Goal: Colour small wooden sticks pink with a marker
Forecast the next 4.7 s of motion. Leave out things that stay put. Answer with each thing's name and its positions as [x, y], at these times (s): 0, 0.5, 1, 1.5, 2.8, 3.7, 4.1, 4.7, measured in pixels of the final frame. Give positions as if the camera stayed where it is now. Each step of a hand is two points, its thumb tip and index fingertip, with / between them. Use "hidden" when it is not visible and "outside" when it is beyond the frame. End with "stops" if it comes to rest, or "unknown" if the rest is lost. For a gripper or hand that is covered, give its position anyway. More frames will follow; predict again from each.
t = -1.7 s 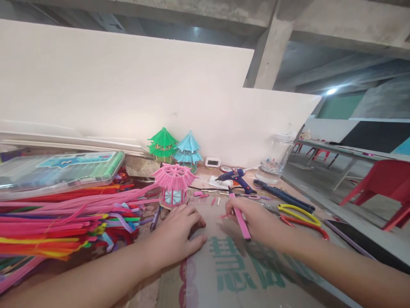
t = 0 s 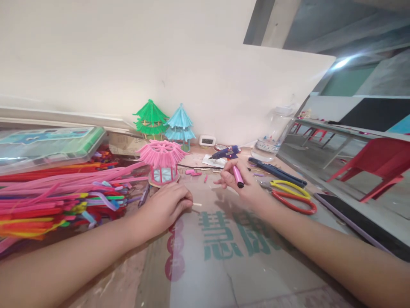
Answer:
pink marker: [236, 174] [223, 208] [212, 224] [219, 219] [224, 192] [221, 198] [221, 200] [221, 202]
small wooden stick: [196, 204] [196, 222] [196, 219] stops
left hand: [189, 199]/[188, 208] [193, 210]/[193, 219] [191, 210]/[192, 215] [188, 221]/[191, 214] [192, 211]/[193, 208] [195, 223]/[194, 214] stops
right hand: [219, 173]/[226, 174] [203, 212]/[209, 206] [199, 230]/[203, 225] [200, 220]/[204, 217] [204, 198]/[205, 205] [204, 207]/[208, 208] stops

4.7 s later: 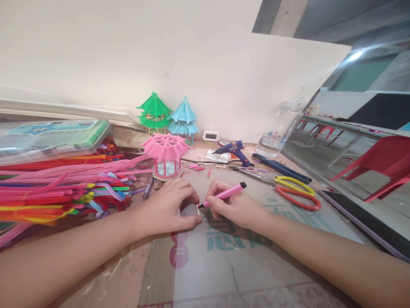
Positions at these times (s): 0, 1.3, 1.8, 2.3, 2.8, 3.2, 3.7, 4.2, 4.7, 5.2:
pink marker: [224, 195] [239, 181] [225, 202] [228, 211] [222, 209] [237, 196] [248, 122] [200, 124] [231, 186] [229, 185]
left hand: [196, 217]/[195, 206] [156, 157]/[169, 147] [158, 135]/[160, 135] [159, 138]/[159, 136] unknown
right hand: [206, 201]/[211, 203] [221, 172]/[206, 180] [211, 194]/[196, 170] [211, 198]/[200, 171] [210, 195]/[201, 158] [217, 182]/[206, 144] [236, 131]/[240, 104] [194, 129]/[180, 123] [213, 172]/[202, 185] [207, 187]/[211, 192]

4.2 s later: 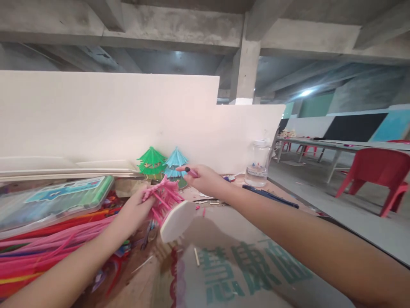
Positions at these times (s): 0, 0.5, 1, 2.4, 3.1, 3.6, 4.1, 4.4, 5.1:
pink marker: [192, 173] [221, 228] [222, 225] [221, 233] [221, 235] [221, 235] [220, 237] [218, 238] [218, 240]
left hand: [159, 192]/[157, 195] [161, 200]/[170, 188] [188, 239]/[187, 221] [199, 262]/[197, 253] [199, 261]/[197, 253] [196, 249]/[200, 255] [193, 252]/[200, 258] stops
right hand: [187, 178]/[176, 173] [204, 217]/[198, 229] [203, 230]/[208, 234] [206, 240]/[211, 242] [205, 244]/[211, 245] [205, 243]/[211, 244] [204, 246]/[210, 246] [202, 247]/[209, 245] [203, 250]/[208, 249]

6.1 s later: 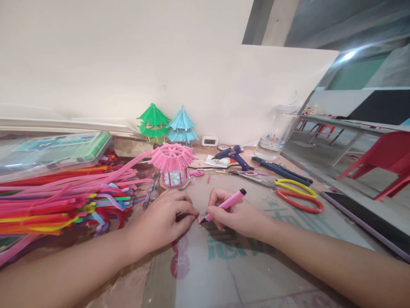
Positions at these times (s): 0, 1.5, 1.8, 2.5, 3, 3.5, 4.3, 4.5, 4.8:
left hand: [191, 215]/[198, 220] [192, 215]/[197, 221] [192, 215]/[198, 221] [196, 224]/[196, 217] [196, 224]/[196, 218] [195, 223]/[196, 215] [198, 225]/[197, 228] stops
right hand: [206, 212]/[212, 212] [206, 213]/[213, 214] [205, 209]/[212, 209] [205, 210]/[213, 211] [204, 208]/[212, 210] [204, 205]/[211, 207] stops

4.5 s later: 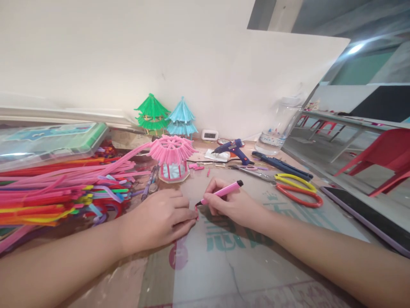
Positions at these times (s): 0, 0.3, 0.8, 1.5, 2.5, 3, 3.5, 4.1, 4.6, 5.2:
left hand: [197, 217]/[196, 221] [196, 218]/[197, 220] [197, 218]/[198, 221] [197, 218]/[198, 221] [197, 219]/[199, 221] [192, 210]/[201, 207] [197, 219]/[199, 209] [199, 219]/[194, 210] [193, 208]/[196, 212] [193, 207]/[196, 212]

